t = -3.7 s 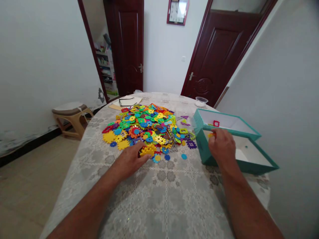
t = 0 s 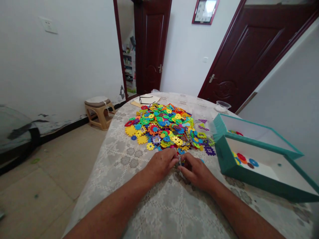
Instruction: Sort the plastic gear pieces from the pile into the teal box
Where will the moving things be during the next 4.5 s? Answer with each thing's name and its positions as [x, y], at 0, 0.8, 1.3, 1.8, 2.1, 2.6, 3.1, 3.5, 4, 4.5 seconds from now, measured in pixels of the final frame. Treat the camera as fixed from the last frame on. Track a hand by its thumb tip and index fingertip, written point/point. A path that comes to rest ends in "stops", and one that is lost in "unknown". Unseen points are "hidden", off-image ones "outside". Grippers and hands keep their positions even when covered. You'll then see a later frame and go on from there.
lime green triangle piece: [178, 159] [179, 160] [177, 160] [179, 163] [180, 161] [180, 156] [181, 159] [177, 168] stops
orange gear piece: hidden hidden hidden hidden [170, 155] [173, 154] [176, 153] [175, 159] [173, 166] [175, 166]
left hand: [177, 160]/[175, 162] [173, 161]/[178, 154] [168, 152]/[168, 142] [165, 151]/[161, 145] [166, 159]/[168, 158] [160, 146]/[164, 143] [171, 154]/[174, 150] [170, 168]/[175, 168] [174, 175]/[174, 169] [173, 171]/[174, 170]
right hand: [180, 168]/[181, 165] [186, 157]/[184, 158] [181, 165]/[177, 162] [183, 167]/[178, 165] [185, 164]/[180, 162] [186, 160]/[183, 157] [186, 162]/[182, 158] [184, 171]/[181, 167] [184, 171]/[180, 168] [185, 170]/[178, 165]

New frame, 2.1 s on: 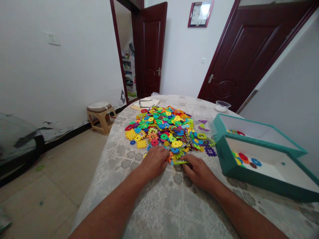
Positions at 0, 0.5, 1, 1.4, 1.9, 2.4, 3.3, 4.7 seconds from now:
lime green triangle piece: [180, 163] [180, 158] [181, 161] [177, 171] [178, 173] [178, 171] [180, 176] [199, 132]
orange gear piece: [170, 157] [173, 156] [176, 156] [175, 161] [173, 169] [175, 168] [178, 177] hidden
large lime green gear: hidden hidden hidden [179, 156] [179, 156] [179, 156] [184, 161] [184, 161]
left hand: [167, 162]/[168, 160] [160, 149]/[164, 146] [171, 156]/[174, 153] [170, 171]/[175, 171] [174, 177]/[174, 171] [173, 174]/[175, 172] [174, 176]/[178, 176] [158, 161]/[157, 155]
right hand: [186, 166]/[180, 164] [186, 162]/[183, 159] [185, 164]/[182, 160] [184, 173]/[181, 169] [184, 173]/[180, 170] [185, 172]/[178, 167] [188, 158]/[188, 158] [202, 134]/[200, 128]

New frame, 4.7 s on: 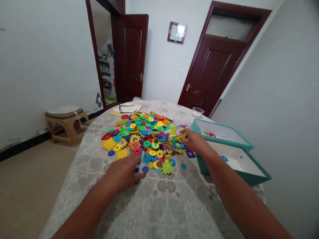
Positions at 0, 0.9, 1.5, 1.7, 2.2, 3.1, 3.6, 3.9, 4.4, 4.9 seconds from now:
large lime green gear: [167, 168] [167, 168] [159, 171] [156, 169] [169, 158] [193, 141] [204, 133] [213, 129] [207, 134] hidden
large purple gear: [138, 170] [144, 173] [154, 172] [158, 168] [168, 161] [178, 149] [203, 134] [212, 130] hidden hidden
left hand: [141, 172]/[140, 165] [140, 180]/[141, 171] [156, 178]/[153, 172] [158, 172]/[153, 173] [125, 161]/[126, 158] [146, 175]/[143, 165] [145, 173]/[141, 164] [145, 173]/[145, 166] [149, 176]/[149, 166] [152, 174]/[152, 168]
right hand: [183, 139]/[181, 133] [168, 175]/[166, 164] [163, 181]/[156, 166] [161, 181]/[153, 168] [170, 164]/[167, 155] [180, 152]/[177, 144] [206, 134]/[203, 129] [214, 129]/[213, 125] [209, 128]/[207, 125] [170, 171]/[168, 165]

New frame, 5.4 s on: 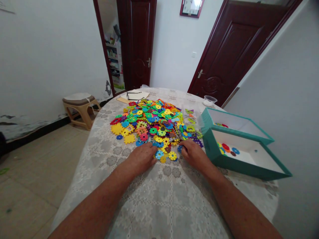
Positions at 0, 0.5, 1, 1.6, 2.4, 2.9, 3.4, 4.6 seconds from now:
stack of blue and yellow gears: [180, 149] [175, 157] [175, 159] [176, 161] [172, 157] [222, 137] hidden hidden
left hand: [155, 159]/[155, 156] [151, 154]/[150, 155] [155, 153]/[152, 159] [156, 154]/[152, 159] [167, 160]/[160, 162] [151, 160]/[149, 155] [153, 159]/[154, 156] [156, 158]/[159, 153]
right hand: [183, 149]/[178, 147] [172, 161]/[170, 153] [175, 162]/[174, 161] [179, 165]/[175, 161] [170, 164]/[170, 162] [222, 138]/[223, 138] [174, 156]/[171, 149] [178, 155]/[174, 156]

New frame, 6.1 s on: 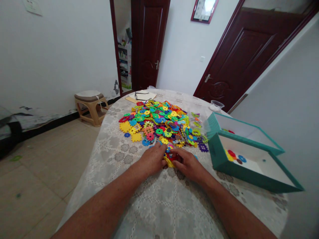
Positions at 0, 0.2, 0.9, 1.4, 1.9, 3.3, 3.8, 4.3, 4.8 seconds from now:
red open gear piece: [173, 157] [174, 157] [185, 147] [232, 127] hidden hidden hidden hidden hidden
small yellow gears: [169, 162] [169, 162] [171, 163] [170, 159] [165, 157] [169, 161] [175, 153] [228, 139] hidden
left hand: [165, 162]/[167, 153] [165, 162]/[168, 154] [167, 163]/[171, 159] [167, 156]/[165, 164] [164, 160]/[160, 161] [168, 165]/[178, 150] [173, 162]/[182, 142] [159, 165]/[161, 156] [160, 166]/[165, 163]
right hand: [175, 161]/[168, 153] [176, 160]/[169, 152] [189, 145]/[189, 145] [230, 130]/[233, 124] [177, 164]/[175, 156] [171, 165]/[169, 157] [170, 158]/[170, 154] [227, 142]/[226, 140] [202, 151]/[197, 150]

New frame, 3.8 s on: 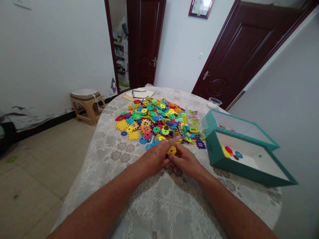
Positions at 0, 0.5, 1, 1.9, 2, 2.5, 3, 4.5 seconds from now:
small yellow gears: [172, 151] [225, 136] hidden hidden hidden hidden hidden hidden
small light blue gear: [192, 155] [192, 155] [192, 155] [194, 156] [195, 158] [171, 157] [168, 157] [177, 162]
small dark yellow gear: hidden [166, 163] [166, 163] [167, 167] [168, 167] [161, 159] [162, 159] [173, 160]
left hand: [170, 160]/[178, 139] [156, 163]/[158, 154] [157, 165]/[162, 161] [161, 168]/[164, 166] [161, 169]/[165, 166] [155, 161]/[159, 160] [156, 159]/[159, 161] [166, 164]/[164, 163]
right hand: [167, 155]/[167, 152] [223, 139]/[223, 137] [199, 149]/[194, 147] [196, 160]/[194, 158] [198, 160]/[195, 157] [173, 160]/[170, 155] [170, 162]/[170, 156] [172, 168]/[170, 164]

